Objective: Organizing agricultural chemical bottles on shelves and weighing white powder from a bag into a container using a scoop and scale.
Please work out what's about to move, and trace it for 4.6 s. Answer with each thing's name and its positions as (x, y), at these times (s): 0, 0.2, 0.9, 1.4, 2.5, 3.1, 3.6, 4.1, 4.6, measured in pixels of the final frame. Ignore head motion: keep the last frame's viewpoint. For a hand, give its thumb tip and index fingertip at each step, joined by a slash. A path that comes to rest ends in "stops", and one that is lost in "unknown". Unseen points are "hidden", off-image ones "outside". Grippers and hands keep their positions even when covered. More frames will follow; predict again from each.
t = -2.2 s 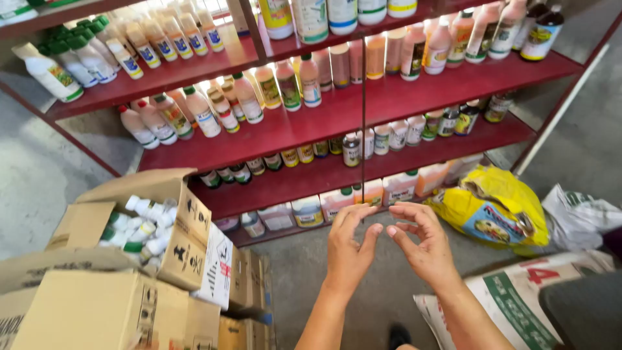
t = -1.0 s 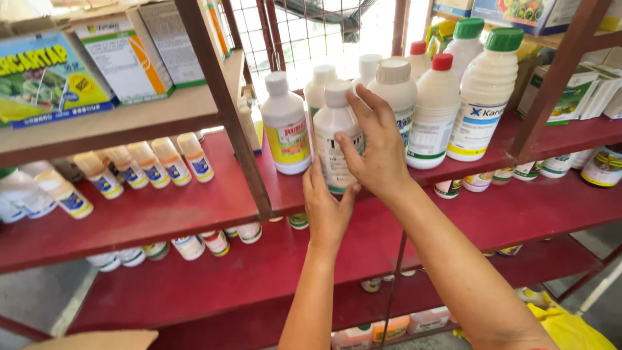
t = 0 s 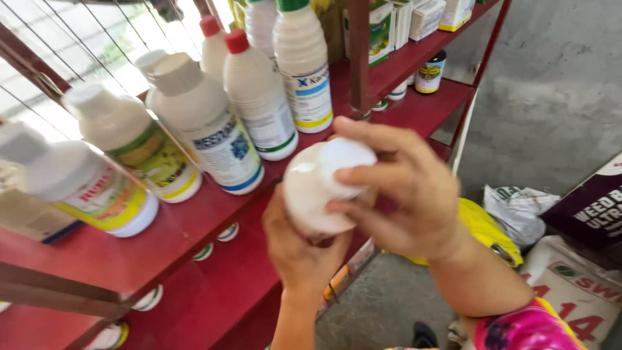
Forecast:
white bottle with green-striped label: (323, 187) (415, 166) (384, 141) (379, 143) (399, 134) stops
wide-capped white bottle with blue label: (206, 126) (206, 126) (206, 126) (206, 126) (206, 126) (210, 140) (217, 140) (293, 184) (407, 164)
left hand: (351, 217)/(282, 187) (419, 205)/(375, 166) (400, 165)/(369, 144) (397, 158)/(368, 140) (394, 142)/(379, 129) (256, 186)/(193, 181) (272, 184)/(191, 172) (301, 191)/(253, 181) (428, 186)/(391, 164)
right hand: (326, 209)/(343, 174) (421, 156)/(436, 129) (388, 127)/(389, 115) (384, 123)/(383, 113) (399, 139)/(387, 122) (247, 177)/(234, 128) (197, 163)/(188, 95) (304, 233)/(348, 176) (410, 181)/(438, 141)

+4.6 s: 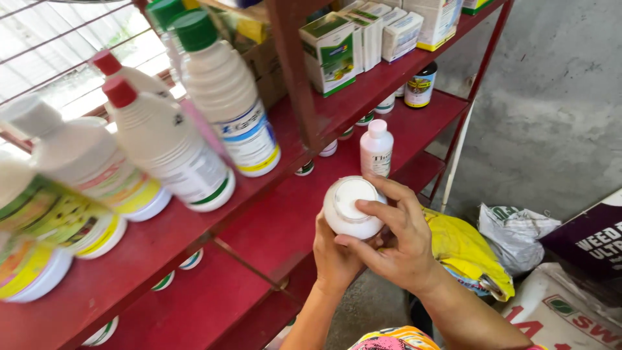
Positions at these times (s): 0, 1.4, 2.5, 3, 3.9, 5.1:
white bottle with green-striped label: (376, 150) (377, 157) (391, 145) stops
wide-capped white bottle with blue label: (354, 207) (406, 125) (414, 123) stops
white bottle with red cap: (170, 148) (170, 148) (170, 148) (170, 148) (170, 148) (166, 169)
left hand: (378, 234)/(337, 205) (403, 168)/(386, 161) (411, 153)/(378, 139) (403, 151)/(380, 134) (165, 211)/(112, 191) (193, 199)/(138, 183)
right hand: (338, 242)/(362, 203) (402, 129)/(413, 92) (413, 136)/(427, 93) (407, 156)/(437, 111) (204, 240)/(223, 154) (180, 211)/(191, 139)

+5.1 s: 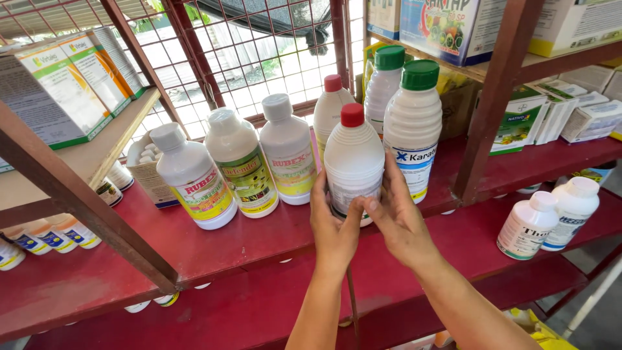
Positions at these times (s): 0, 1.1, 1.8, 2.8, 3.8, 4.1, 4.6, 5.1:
white bottle with red cap: (354, 165) (493, 265) (481, 242) (494, 237) (502, 239) stops
white bottle with red cap: (330, 115) (330, 115) (330, 115) (330, 115) (330, 115) (330, 115) (330, 115) (332, 145)
left hand: (364, 196)/(326, 170) (491, 292)/(468, 251) (490, 261)/(467, 235) (475, 241)/(471, 235) (491, 247)/(477, 231) (427, 273)/(412, 253) (359, 209)/(321, 178) (359, 210)/(314, 179)
right hand: (369, 199)/(386, 149) (490, 287)/(530, 254) (492, 264)/(502, 232) (510, 276)/(517, 238) (502, 295)/(490, 242) (429, 321)/(408, 246) (330, 161)/(344, 108) (325, 160)/(328, 116)

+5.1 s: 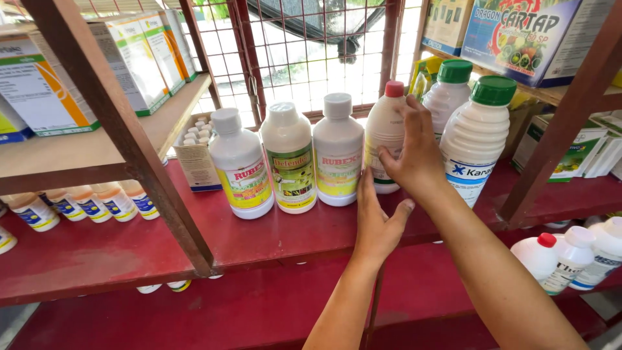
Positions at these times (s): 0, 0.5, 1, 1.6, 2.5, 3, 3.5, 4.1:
white bottle with red cap: (386, 137) (388, 138) (418, 197) (553, 289) (494, 281) (475, 265) (480, 269) (476, 274)
left hand: (410, 203)/(367, 168) (412, 204)/(368, 168) (420, 210)/(388, 167) (531, 294)/(509, 239) (512, 295)/(488, 255) (503, 284)/(475, 251) (505, 284)/(477, 251) (502, 286)/(474, 259)
right hand: (381, 150)/(397, 105) (368, 138)/(414, 76) (391, 216)/(435, 165) (532, 307)/(612, 263) (505, 279)/(522, 251) (491, 259)/(498, 236) (512, 268)/(515, 244) (511, 310)/(507, 278)

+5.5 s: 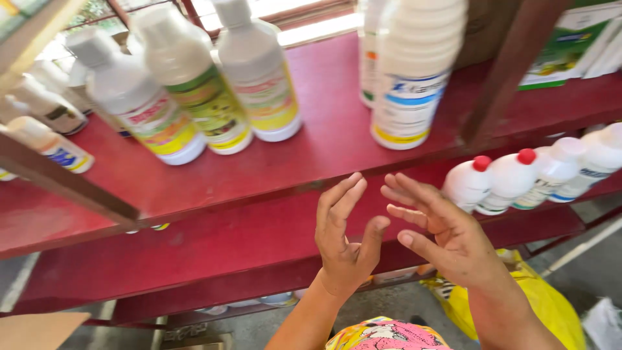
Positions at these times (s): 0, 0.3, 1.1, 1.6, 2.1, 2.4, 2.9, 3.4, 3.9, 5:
ribbed Karate bottle with green cap: (415, 63) (415, 63) (402, 59) (385, 68) (425, 120) (478, 205) (416, 225) (397, 202) (410, 201) (418, 202)
left hand: (387, 215)/(361, 183) (292, 207)/(266, 159) (377, 139)/(363, 95) (360, 118)/(344, 79) (366, 193)/(329, 118) (416, 259)/(398, 189) (410, 253)/(394, 220) (394, 220)/(382, 192) (402, 216)/(394, 191) (410, 235)/(401, 212)
right hand: (401, 235)/(397, 175) (309, 219)/(316, 166) (351, 118)/(412, 69) (357, 121)/(408, 73) (361, 172)/(413, 135) (425, 248)/(487, 205) (406, 257)/(439, 225) (388, 224)/(416, 197) (401, 224)/(428, 196) (413, 237)/(434, 214)

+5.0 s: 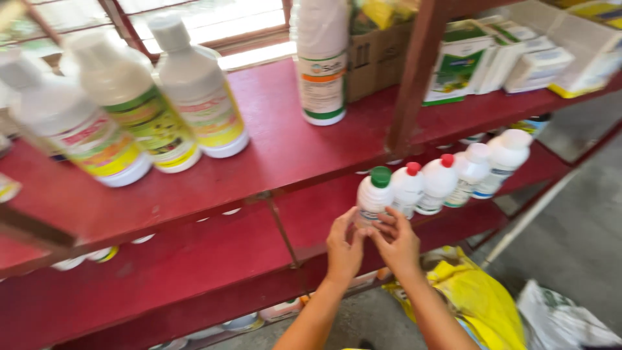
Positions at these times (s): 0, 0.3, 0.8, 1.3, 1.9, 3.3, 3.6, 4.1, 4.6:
white Rubex bottle with yellow label: (199, 89) (199, 89) (199, 89) (199, 89) (195, 103) (223, 187) (255, 268) (294, 277) (334, 242)
left hand: (364, 228)/(354, 207) (339, 235)/(329, 211) (184, 250)/(161, 212) (195, 200)/(164, 154) (181, 177)/(166, 136) (175, 212)/(145, 167) (204, 284)/(186, 236) (264, 291)/(260, 250) (315, 263)/(308, 230)
right hand: (368, 230)/(384, 208) (349, 236)/(364, 207) (221, 238)/(237, 200) (209, 183)/(235, 139) (201, 151)/(236, 104) (203, 214)/(247, 180) (254, 273)/(298, 245) (279, 289)/(331, 271) (317, 268)/(357, 249)

